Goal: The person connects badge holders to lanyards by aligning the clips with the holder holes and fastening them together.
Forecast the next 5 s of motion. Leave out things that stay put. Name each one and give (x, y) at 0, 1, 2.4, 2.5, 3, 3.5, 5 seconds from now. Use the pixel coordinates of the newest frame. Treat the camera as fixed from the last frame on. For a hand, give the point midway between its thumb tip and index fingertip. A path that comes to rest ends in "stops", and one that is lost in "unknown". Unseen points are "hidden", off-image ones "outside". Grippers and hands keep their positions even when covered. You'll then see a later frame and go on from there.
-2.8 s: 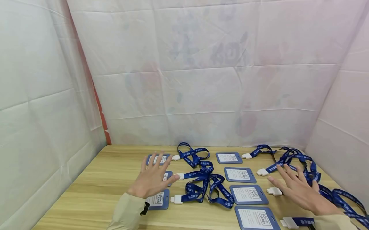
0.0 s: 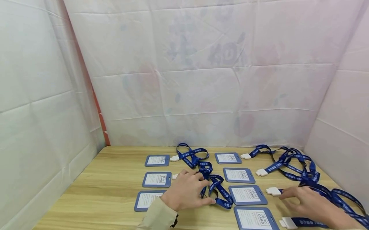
left hand: (218, 196) (235, 204) (247, 214) (248, 215) (253, 222) (259, 226) outside
right hand: (291, 207) (289, 211) (301, 226) (300, 226) (297, 229) (292, 229) outside

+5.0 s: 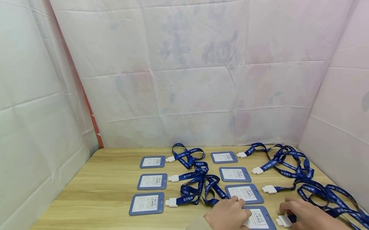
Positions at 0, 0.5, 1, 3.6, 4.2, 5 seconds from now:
blue lanyard with white clip: (284, 221) (284, 220) (282, 219) hidden (277, 217) (276, 216)

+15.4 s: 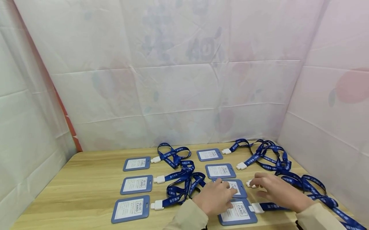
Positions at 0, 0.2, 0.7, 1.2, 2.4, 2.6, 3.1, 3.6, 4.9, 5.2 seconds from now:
left hand: (244, 204) (242, 200) (239, 195) (235, 192) (233, 197) stops
right hand: (261, 195) (257, 191) (260, 185) (258, 179) (255, 187) (256, 187) (255, 189) stops

